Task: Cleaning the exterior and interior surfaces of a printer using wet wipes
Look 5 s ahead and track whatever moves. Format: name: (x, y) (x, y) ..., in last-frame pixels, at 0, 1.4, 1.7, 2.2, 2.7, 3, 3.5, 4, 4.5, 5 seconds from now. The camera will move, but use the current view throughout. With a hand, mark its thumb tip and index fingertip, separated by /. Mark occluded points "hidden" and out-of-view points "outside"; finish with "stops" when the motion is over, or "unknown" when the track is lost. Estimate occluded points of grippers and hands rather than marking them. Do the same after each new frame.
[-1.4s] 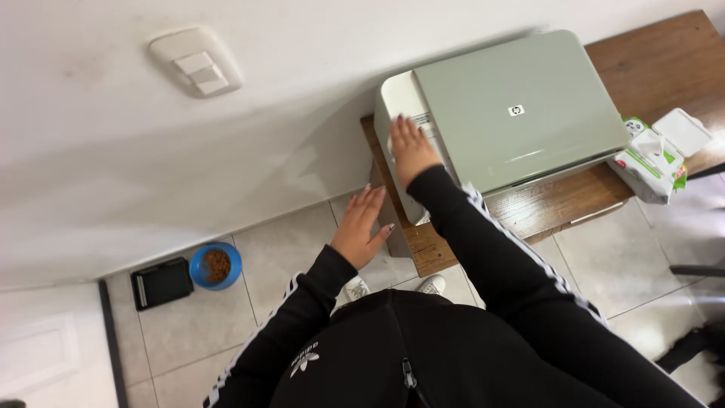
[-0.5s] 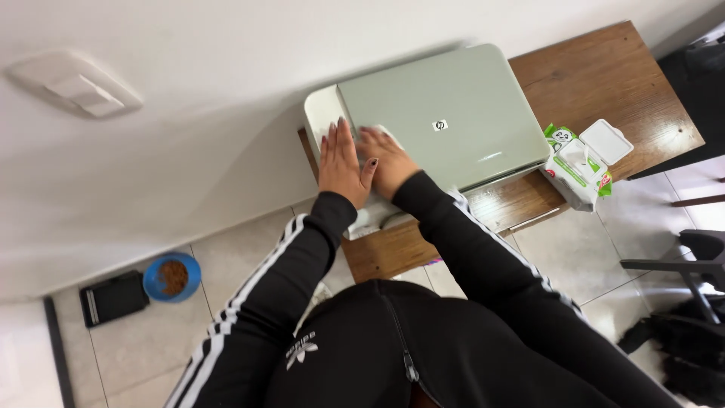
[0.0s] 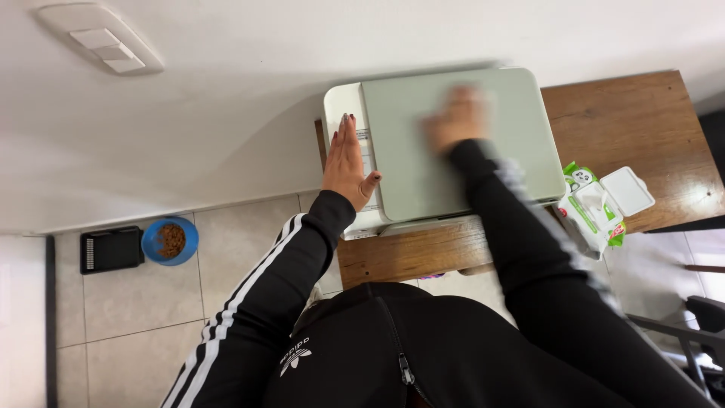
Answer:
white wet wipe: (477, 100) (396, 87) (371, 80) (381, 132) (381, 91) (489, 77) (384, 140) (548, 117) (533, 168) (416, 205)
left hand: (385, 178)/(351, 120) (391, 179)/(349, 118) (393, 178)/(352, 119) (386, 180)/(343, 120) (392, 180)/(352, 122) (392, 180)/(353, 122) (389, 182)/(355, 122) (392, 181)/(359, 125) stops
right hand: (424, 119)/(449, 90) (354, 131)/(375, 91) (344, 120)/(349, 84) (358, 174)/(353, 137) (345, 122)/(354, 90) (446, 95)/(471, 69) (358, 175)/(351, 148) (496, 121)/(527, 103) (485, 182)/(506, 154) (375, 258)/(378, 212)

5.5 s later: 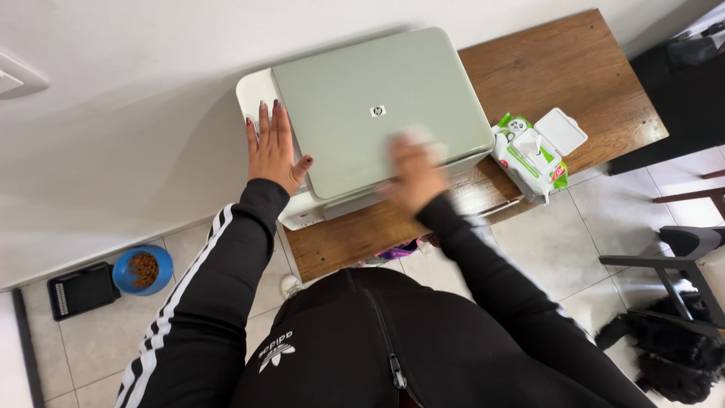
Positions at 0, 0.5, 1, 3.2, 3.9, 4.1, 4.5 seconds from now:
white wet wipe: (421, 141) (465, 115) (478, 118) (265, 77) (308, 50) (291, 51) (299, 79)
grey-green printer scanner lid: (379, 112) (379, 112) (381, 111) hidden outside outside outside
left hand: (318, 158)/(283, 106) (320, 160)/(285, 106) (342, 202)/(338, 144) unknown
right hand: (383, 192)/(389, 144) (428, 145)/(434, 115) (470, 121)/(482, 100) (232, 114)/(246, 79) (318, 74)/(299, 50) (276, 66)/(266, 48) (309, 74)/(285, 65)

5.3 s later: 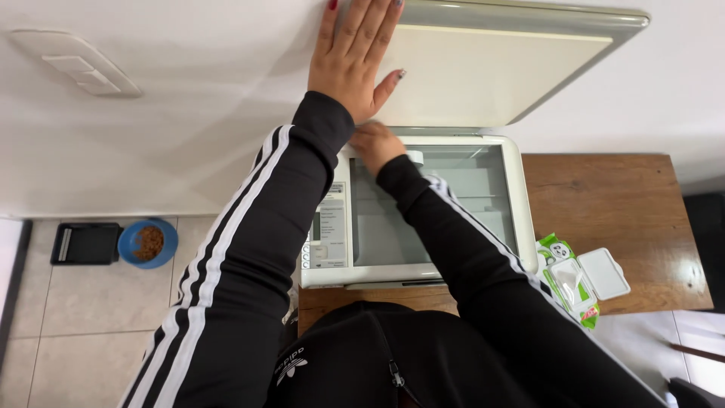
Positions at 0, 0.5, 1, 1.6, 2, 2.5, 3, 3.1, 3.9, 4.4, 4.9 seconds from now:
white wet wipe: (359, 151) (357, 151) (444, 147) (361, 141) (461, 139) (414, 144) (379, 145) (399, 145) (504, 146) (502, 143) (510, 149)
left hand: (405, 70)/(401, 5) (419, 78)/(400, 11) (418, 76)/(400, 11) (419, 79)/(400, 7) (422, 77)/(397, 7) (420, 78)/(398, 7) (424, 82)/(395, 6) (423, 82)/(397, 7) (424, 81)/(395, 5) (422, 81)/(394, 4) (428, 83)/(396, 2)
right hand: (355, 145)/(347, 142) (357, 145)/(357, 143) (448, 148)/(445, 139) (362, 168)/(365, 135) (440, 151)/(457, 137) (404, 171)/(416, 138) (377, 174)/(378, 141) (340, 174)/(344, 138) (484, 160)/(504, 144) (465, 162)/(501, 137) (502, 150)/(516, 164)

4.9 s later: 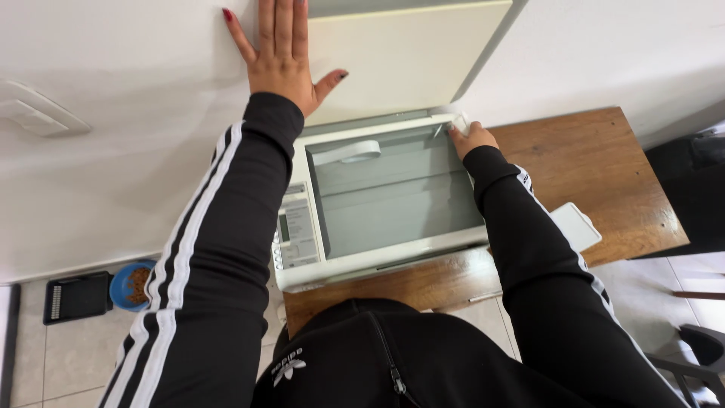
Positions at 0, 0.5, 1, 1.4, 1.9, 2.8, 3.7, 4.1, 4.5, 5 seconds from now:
white wet wipe: (459, 122) (460, 105) (364, 60) (374, 28) (385, 6) outside (307, 2) (340, 69) (298, 125) (334, 64)
left hand: (352, 68)/outside (353, 68)/outside (344, 68)/outside (344, 76)/outside (331, 73)/outside (270, 146)/(210, 74) (294, 180)/(254, 130) (281, 173)/(236, 133) (285, 172)/(248, 131) (323, 113)/(293, 61)
right hand: (450, 124)/(468, 136) (473, 106)/(468, 110) (346, 107)/(362, 72) (338, 91)/(371, 24) (343, 75)/outside (345, 56)/outside (301, 91)/(290, 25) (339, 114)/(328, 78) (324, 143)/(305, 128) (332, 109)/(332, 77)

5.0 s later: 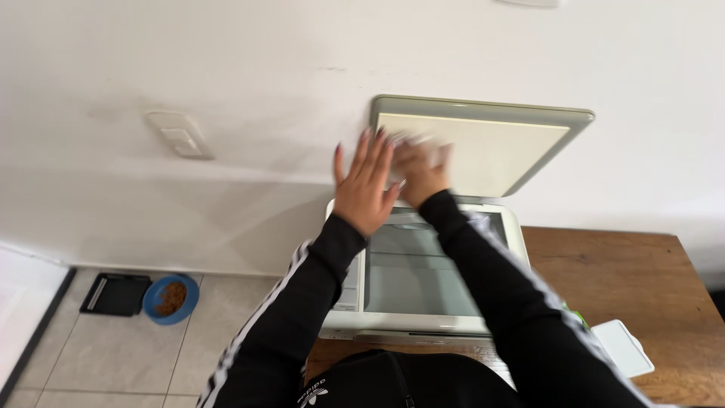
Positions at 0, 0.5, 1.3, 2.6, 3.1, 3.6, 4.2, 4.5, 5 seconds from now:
white wet wipe: (408, 147) (477, 120) (520, 161) (527, 178) (518, 187) (521, 191) (424, 183) (501, 182) (404, 180)
left hand: (399, 182)/(389, 142) (394, 149)/(401, 101) (385, 162)/(400, 102) (389, 163)/(402, 101) stops
right hand: (398, 181)/(404, 157) (430, 149)/(458, 128) (466, 166)/(498, 154) (485, 171)/(523, 169) (482, 170)/(515, 177) (499, 161)/(524, 176) (433, 176)/(418, 174) (505, 177)/(502, 179) (413, 176)/(411, 184)

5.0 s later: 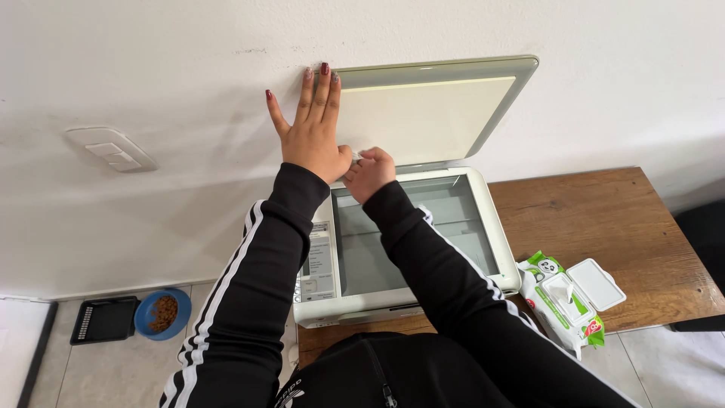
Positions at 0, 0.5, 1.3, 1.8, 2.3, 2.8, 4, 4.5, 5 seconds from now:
white wet wipe: (360, 160) (449, 156) (481, 136) (471, 148) (432, 187) (435, 201) (424, 114) (429, 97) (374, 108)
right hand: (368, 154)/(368, 163) (419, 150)/(419, 141) (433, 131)/(452, 130) (432, 144)/(459, 139) (440, 189)/(446, 181) (435, 216)/(431, 198) (431, 122)/(433, 114) (432, 110)/(433, 99) (378, 118)/(375, 115)

